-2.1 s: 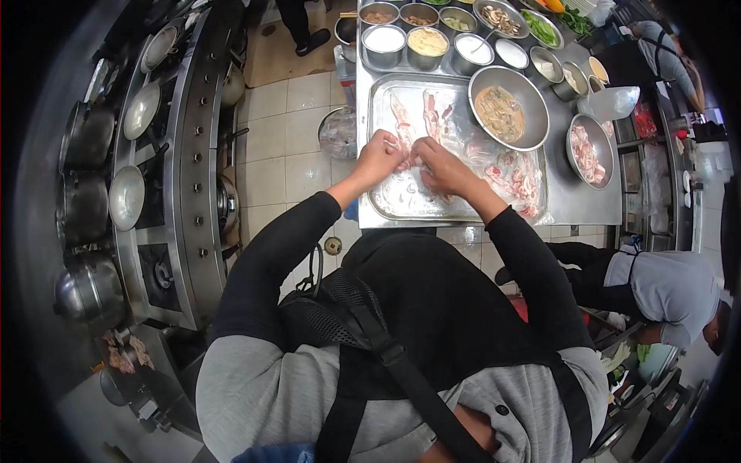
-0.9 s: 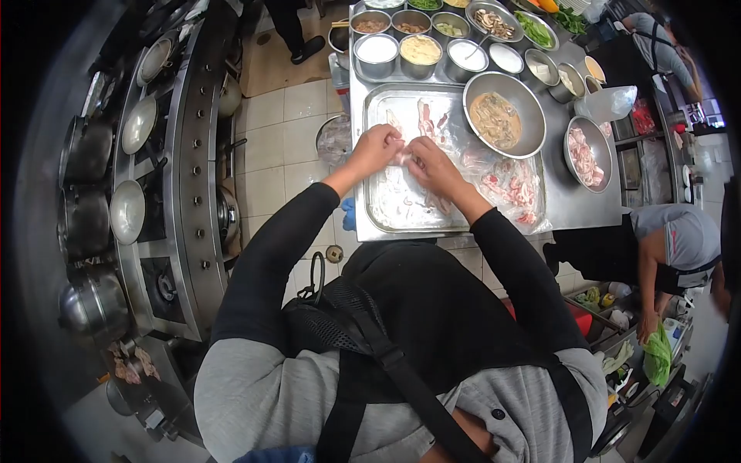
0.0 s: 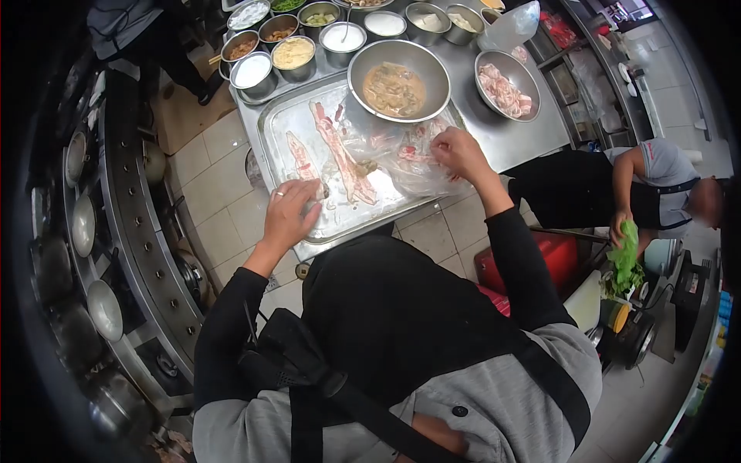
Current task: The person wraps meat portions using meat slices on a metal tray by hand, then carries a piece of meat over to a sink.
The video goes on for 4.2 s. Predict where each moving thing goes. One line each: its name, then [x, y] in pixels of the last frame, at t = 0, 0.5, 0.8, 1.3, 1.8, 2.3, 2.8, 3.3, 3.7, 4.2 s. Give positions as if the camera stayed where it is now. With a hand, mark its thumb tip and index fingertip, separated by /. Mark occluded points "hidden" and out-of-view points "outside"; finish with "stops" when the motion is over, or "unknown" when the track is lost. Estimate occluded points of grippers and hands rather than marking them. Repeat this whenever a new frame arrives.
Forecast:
meat slice roll: [315, 188] [312, 186] [312, 186] [312, 186] [312, 186] [312, 186] [312, 186] [315, 187] [309, 168] [307, 165]
thin streaky meat slice: hidden [414, 128] [394, 119] [322, 120] [315, 132] [292, 150] [292, 148] [284, 149] [285, 137] [286, 135]
clear plastic bag of meat slices: [415, 157] [427, 163] [428, 163] [415, 160] [431, 151] stops
left hand: [315, 205]/[318, 182] [383, 129]/[386, 122] [382, 115]/[386, 123] [327, 120]/[334, 125] [321, 133]/[312, 148] [284, 140]/[284, 147] [281, 115]/[281, 111] [302, 196]/[301, 181] [297, 183]/[292, 161] [301, 175]/[301, 161]
right hand: [436, 151]/[434, 151] [419, 122]/[417, 134] [410, 121]/[401, 113] [435, 148]/[435, 145] [313, 142]/[311, 128] [314, 137]/[317, 132] [304, 175]/[311, 169] [312, 196]/[307, 181] [307, 158]/[312, 156] [314, 173]/[303, 160]

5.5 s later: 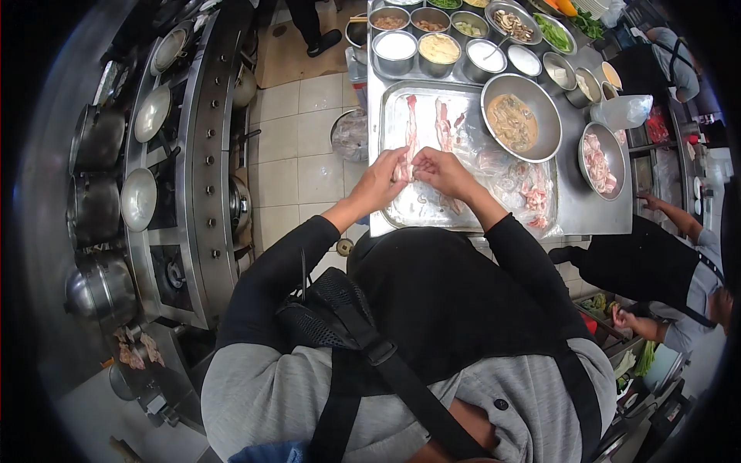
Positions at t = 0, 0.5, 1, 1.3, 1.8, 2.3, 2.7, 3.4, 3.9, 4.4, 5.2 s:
meat slice roll: [404, 171] [405, 174] [403, 158] [408, 156] [406, 166] [409, 159] [414, 149] [410, 135] [417, 144] [418, 145] [407, 147]
thin streaky meat slice: [411, 127] [412, 127] [414, 120] [413, 119] [412, 125] [413, 119] [412, 117] [411, 108] [413, 114] [415, 126] hidden
left hand: [404, 182]/[408, 155] [406, 182]/[410, 163] [402, 164]/[406, 143] [406, 163]/[407, 149] [399, 174]/[407, 152] [408, 170]/[413, 149] [407, 154]/[411, 141] [407, 143]/[410, 123] [410, 150]/[404, 144] [411, 152]/[412, 136] [402, 128]/[413, 126]
right hand: [417, 174]/[417, 166] [413, 171]/[413, 165] [417, 166]/[418, 154] [416, 165]/[414, 149] [421, 176]/[413, 157] [418, 162]/[422, 154] [427, 156]/[422, 141] [416, 135]/[414, 124] [417, 153]/[417, 134] [426, 153]/[420, 131] [438, 130]/[434, 121]

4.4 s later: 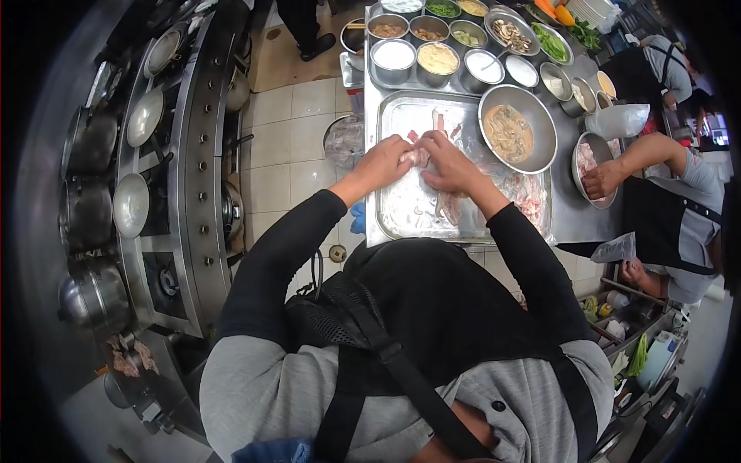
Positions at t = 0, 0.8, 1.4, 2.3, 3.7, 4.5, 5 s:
meat slice roll: [415, 156] [405, 159] [417, 192] [583, 166] hidden hidden hidden
long meat slice roll: [446, 201] [446, 201] [446, 201] [446, 201] [484, 198] [489, 189] [478, 184]
left hand: [408, 164]/[410, 148] [401, 141]/[411, 138] [427, 176]/[433, 177] [424, 175]/[428, 166] [446, 200]/[449, 187] [446, 187]/[444, 179] [440, 174]/[444, 166]
right hand: [424, 165]/[418, 143] [437, 144]/[433, 134] [416, 197]/[412, 169] [572, 165]/[579, 158] [449, 210]/[453, 215] [453, 184]/[461, 187] [455, 189]/[452, 177]

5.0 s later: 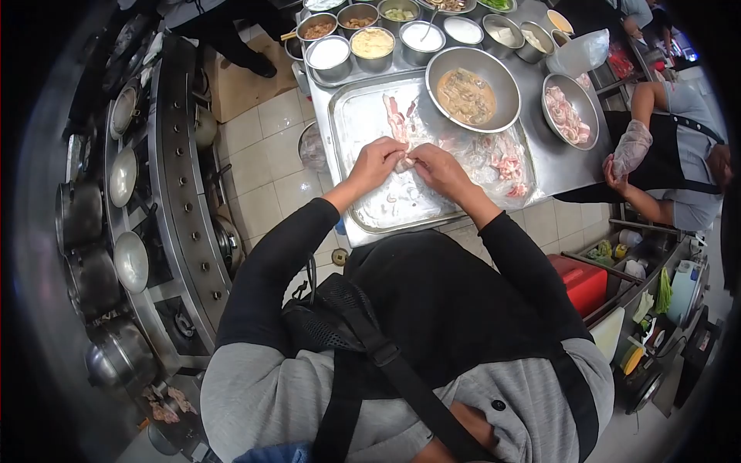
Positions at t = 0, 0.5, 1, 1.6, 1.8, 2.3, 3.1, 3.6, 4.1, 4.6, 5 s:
long meat slice roll: [404, 159] [403, 148] [403, 128] [395, 177] [394, 170] [389, 165] [371, 157] [459, 170] [587, 102] hidden hidden
left hand: [402, 156]/[404, 147] [402, 161]/[402, 144] [401, 145]/[400, 124] [392, 179]/[391, 172] [393, 172]/[391, 160] [394, 163]/[395, 160] [377, 139]/[390, 135] [407, 134]/[429, 160] [357, 120]/[379, 127] [389, 169]/[391, 163] [407, 155]/[410, 151]
right hand: [421, 167]/[414, 156] [407, 155]/[404, 141] [407, 135]/[404, 119] [404, 180]/[406, 168] [407, 176]/[405, 158] [405, 171]/[398, 155] [427, 119]/[417, 120] [409, 170]/[407, 140] [548, 72]/[531, 70] [519, 158]/[521, 154] [521, 158]/[516, 157]

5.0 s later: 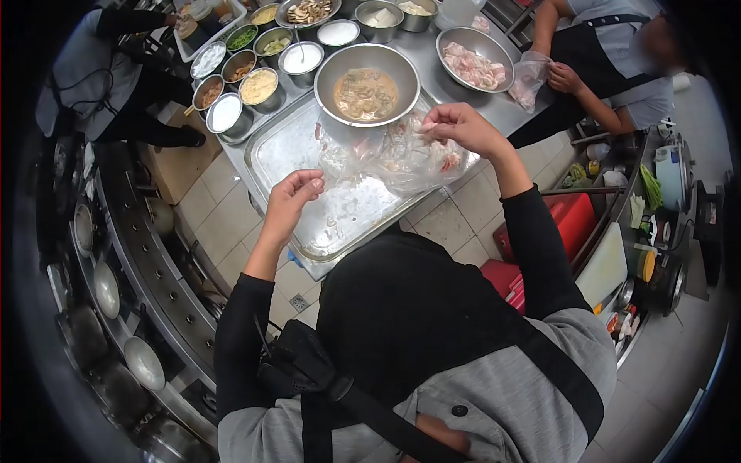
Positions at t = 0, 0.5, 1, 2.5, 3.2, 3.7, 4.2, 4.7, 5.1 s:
clear plastic bag of meat slices: [417, 153] [415, 152] [417, 149] [407, 158] [407, 158] [409, 167] [400, 160] stops
thin pink meat slice: hidden [345, 171] [323, 188] [295, 192] [286, 181] [282, 170] [282, 170] hidden hidden
thin streaky meat slice: hidden hidden hidden hidden hidden [385, 140] [315, 150] [291, 185] [292, 186]
left hand: [316, 180]/[321, 175] [356, 175]/[355, 176] [321, 192]/[307, 195] [276, 167]/[275, 159] [294, 187]/[267, 144] [320, 197]/[315, 182] [295, 143]/[298, 143] [260, 151]/[260, 149] [275, 148]/[269, 143]
right hand: [429, 131]/[425, 132] [424, 121]/[428, 115] [440, 119]/[432, 114] [310, 205]/[311, 202] [347, 219]/[344, 212] [387, 143]/[388, 145] [306, 138]/[299, 150] [298, 217]/[295, 203] [297, 255]/[298, 243]

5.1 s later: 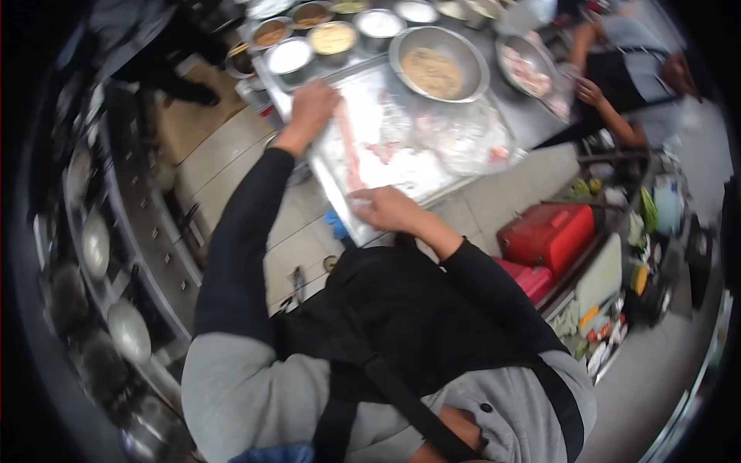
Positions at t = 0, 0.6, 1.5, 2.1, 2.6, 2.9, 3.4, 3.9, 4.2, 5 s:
clear plastic bag of meat slices: [463, 137] [471, 141] [479, 133] [485, 150] [484, 147] [471, 143] stops
thin streaky meat slice: [348, 145] [352, 123] [353, 141] [353, 141] [353, 141] [353, 141] [353, 141] [353, 141] [346, 134] [345, 125]
marinated filling piece: hidden hidden hidden hidden hidden hidden hidden [367, 144] [353, 157] [358, 151]
left hand: [337, 103]/[331, 96] [384, 167]/[382, 148] [410, 149]/[412, 124] [470, 136]/[476, 108] [394, 143]/[393, 126] [361, 189]/[358, 175] [361, 197]/[361, 190] [357, 168]/[355, 152] [355, 165]/[357, 154] [349, 156]/[345, 146]
right hand: [359, 212]/[356, 201] [499, 142]/[497, 140] [426, 125]/[424, 120] [485, 134]/[476, 129] [504, 135]/[497, 130] [475, 117]/[474, 114] [436, 80]/[430, 75] [378, 148]/[373, 135] [362, 192]/[362, 176] [366, 171]/[380, 162]

